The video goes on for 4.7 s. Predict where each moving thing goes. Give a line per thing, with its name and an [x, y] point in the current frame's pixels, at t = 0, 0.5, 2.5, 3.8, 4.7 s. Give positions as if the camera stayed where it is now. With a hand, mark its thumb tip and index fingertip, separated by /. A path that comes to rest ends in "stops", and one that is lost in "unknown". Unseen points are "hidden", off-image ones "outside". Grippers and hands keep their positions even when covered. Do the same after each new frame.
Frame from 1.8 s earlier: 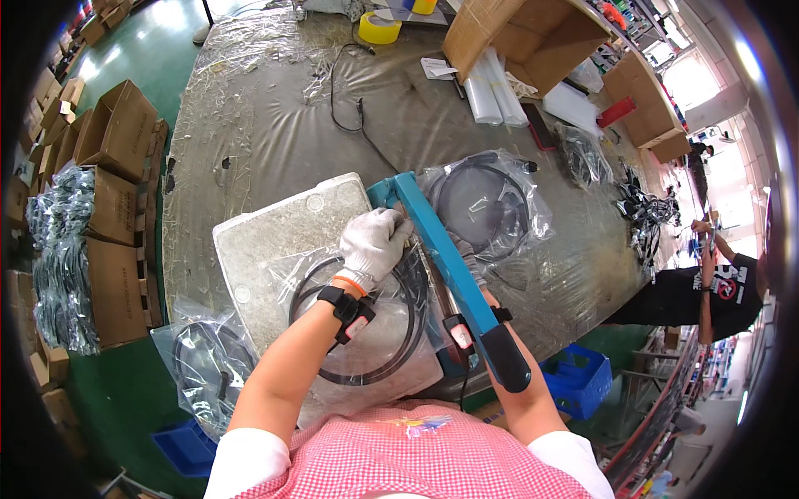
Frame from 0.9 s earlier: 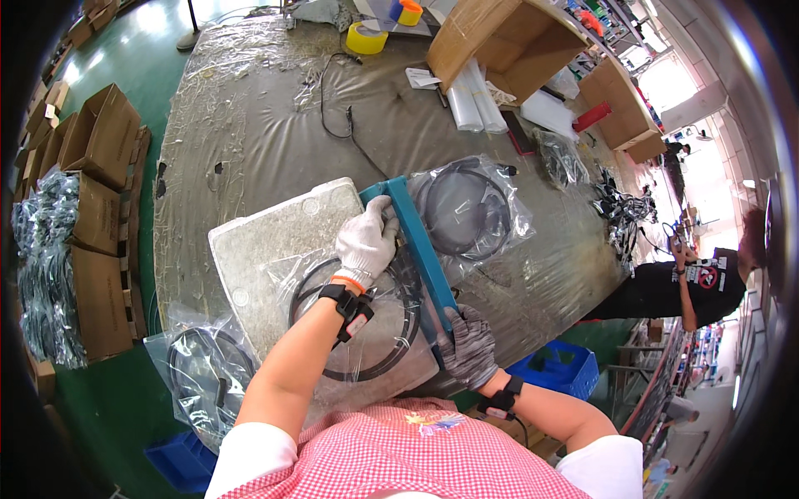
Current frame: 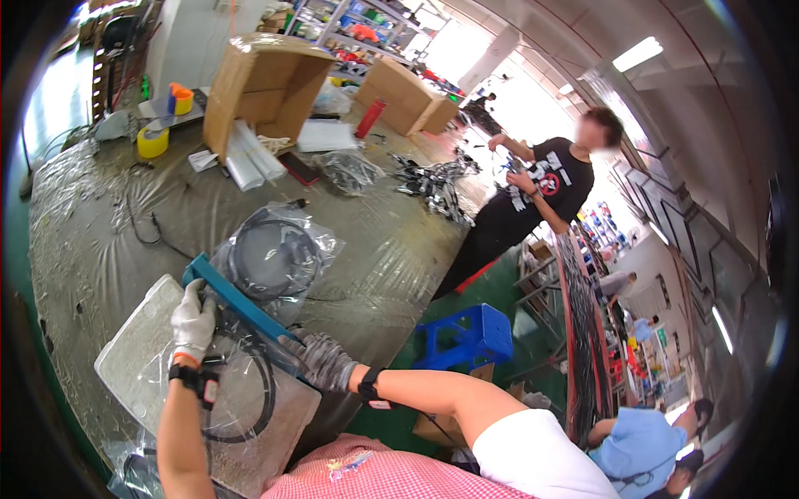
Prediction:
blue heat sealer with black handle: [247, 312] [254, 313] [269, 311] stops
coiled black cable in clear bag: [232, 384] [225, 376] [215, 372] [169, 490] [154, 491]
left hand: [208, 300]/[199, 284] [194, 333]/[183, 318] [188, 332]/[183, 316] [177, 477]/[140, 459] [288, 405]/[267, 389]
right hand: [299, 361]/[283, 334] [295, 354]/[281, 328] [346, 347]/[344, 342] [387, 405]/[391, 398] [372, 337]/[368, 340]

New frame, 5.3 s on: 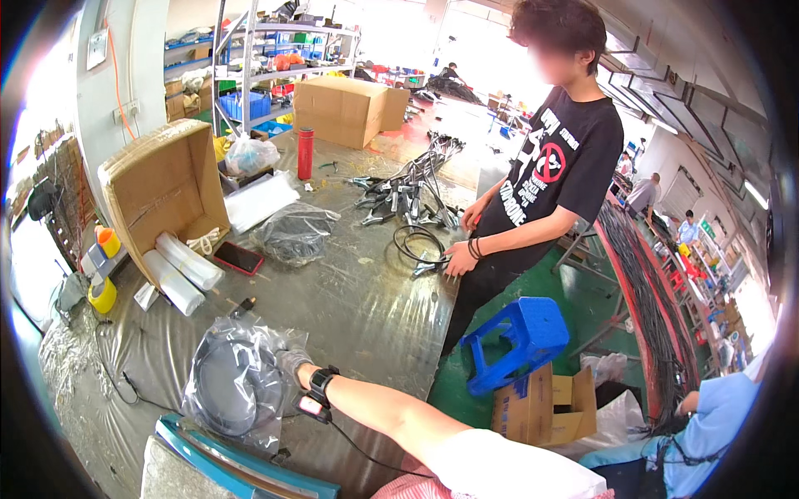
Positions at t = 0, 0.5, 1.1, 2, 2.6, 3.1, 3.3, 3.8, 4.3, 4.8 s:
coiled black cable in clear bag: [237, 382] [370, 378] [511, 408] hidden hidden outside outside outside stops
right hand: [268, 351]/[270, 356] [326, 330]/[312, 322] [514, 391]/[497, 370] outside outside [247, 454]/[238, 438] [220, 434]/[219, 432] [284, 453]/[284, 451] [298, 490]/[267, 472] [302, 491]/[283, 480]

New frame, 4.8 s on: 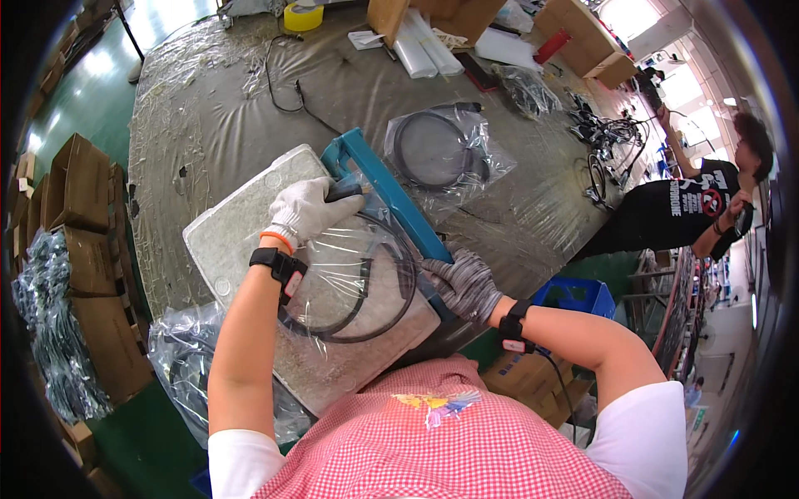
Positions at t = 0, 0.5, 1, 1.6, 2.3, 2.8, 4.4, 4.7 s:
blue heat sealer with black handle: [395, 210] [397, 212] [400, 216] [403, 212] [422, 227] stops
coiled black cable in clear bag: [347, 277] [353, 279] [353, 274] [349, 278] [308, 375] [221, 378] [209, 386] [209, 386]
coiled black cable in clear bag: [439, 150] [439, 150] [439, 150] [439, 150] [439, 150] [439, 150] [518, 148] [675, 276]
left hand: [358, 198]/[332, 202] [358, 201]/[331, 201] [351, 217]/[326, 199] [332, 213]/[307, 203] [233, 373]/[225, 365] [173, 382]/[161, 382] [397, 330]/[386, 309] [472, 269]/[441, 208]
right hand: [436, 282]/[426, 261] [434, 282]/[425, 263] [431, 278]/[425, 260] [417, 274]/[413, 260] [475, 297]/[474, 287] [489, 282]/[492, 273] [544, 104]/[533, 102] [699, 171]/[690, 169]

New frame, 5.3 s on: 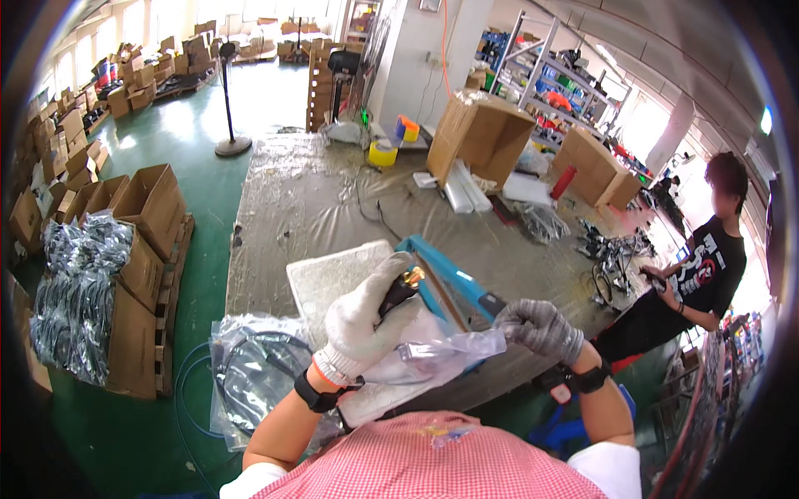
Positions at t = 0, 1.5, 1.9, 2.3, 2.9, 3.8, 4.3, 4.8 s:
coiled black cable in clear bag: [427, 349] [368, 384] [354, 388] [346, 375] [355, 373] [411, 348] [427, 348] [406, 350]
left hand: [407, 303]/[397, 261] [367, 353]/[383, 324] [366, 380]/[362, 365] [362, 394]/[345, 336] [325, 366]/[328, 358] [348, 325]/[359, 327] [368, 320]/[365, 313] [327, 302]/[337, 306]
right hand: [507, 330]/[502, 321] [387, 362]/[382, 349] [385, 362]/[384, 352] [392, 373]/[405, 364] [400, 362]/[408, 350] [480, 350]/[485, 338] [484, 359]/[495, 352] [488, 363]/[504, 351]

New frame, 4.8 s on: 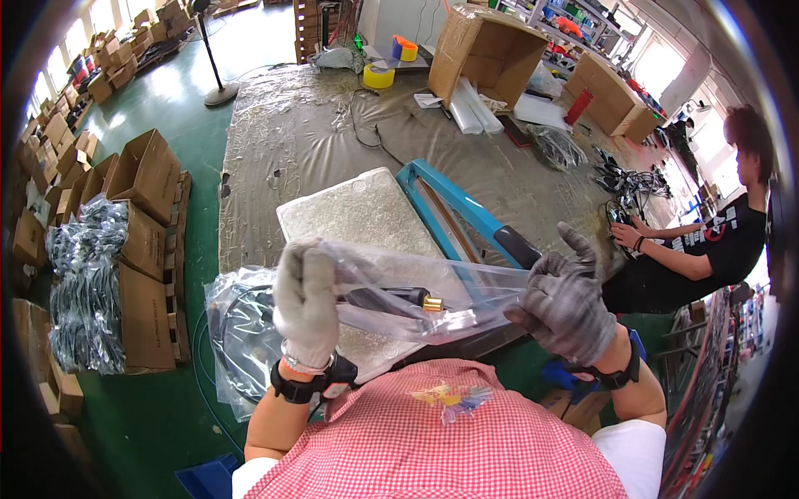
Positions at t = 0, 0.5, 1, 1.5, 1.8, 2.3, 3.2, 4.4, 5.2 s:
blue heat sealer with black handle: [464, 217] [464, 217] [464, 217] [464, 217] [464, 217] [464, 217] [457, 217] [452, 222] [449, 225]
coiled black cable in clear bag: [415, 299] [395, 301] [408, 306] [392, 280] [395, 280] [392, 259] [392, 261] [397, 268] [376, 272]
left hand: [317, 250]/[330, 253] [336, 262]/[348, 266] [358, 275]/[364, 270] [433, 219]/[418, 227] [436, 223]/[420, 237] [448, 279]/[446, 240] [445, 275]/[445, 241] [393, 223]/[377, 216] [378, 222]/[363, 220]
right hand: [510, 316]/[528, 302] [435, 302]/[444, 286] [429, 290]/[444, 272] [472, 309]/[473, 313] [452, 255]/[453, 241] [445, 206]/[437, 216] [492, 248]/[489, 236] [472, 273]/[475, 248] [456, 271]/[458, 251]

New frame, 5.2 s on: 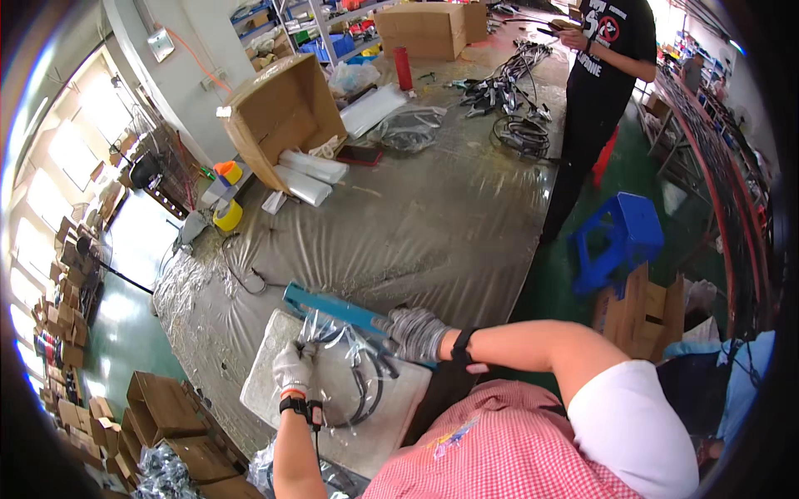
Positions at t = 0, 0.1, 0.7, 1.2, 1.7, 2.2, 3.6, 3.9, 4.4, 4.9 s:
coiled black cable in clear bag: [342, 379] [344, 378] [342, 372] [339, 368] [340, 372] [342, 371] outside [301, 485] [290, 479] [282, 462]
left hand: [310, 345]/[301, 350] [310, 344]/[300, 348] [313, 343]/[300, 347] [312, 337]/[305, 337] [317, 336]/[308, 341] [316, 336]/[305, 343] [213, 476]/[201, 475] outside [320, 464]/[284, 455] [343, 426]/[316, 415]
right hand: [390, 342]/[380, 323] [388, 342]/[379, 323] [388, 343]/[380, 320] [399, 332]/[387, 307] [405, 333]/[392, 307] [398, 330]/[403, 308] [290, 454]/[296, 450] [339, 451]/[349, 446] [345, 468]/[353, 460] [440, 383]/[445, 376]

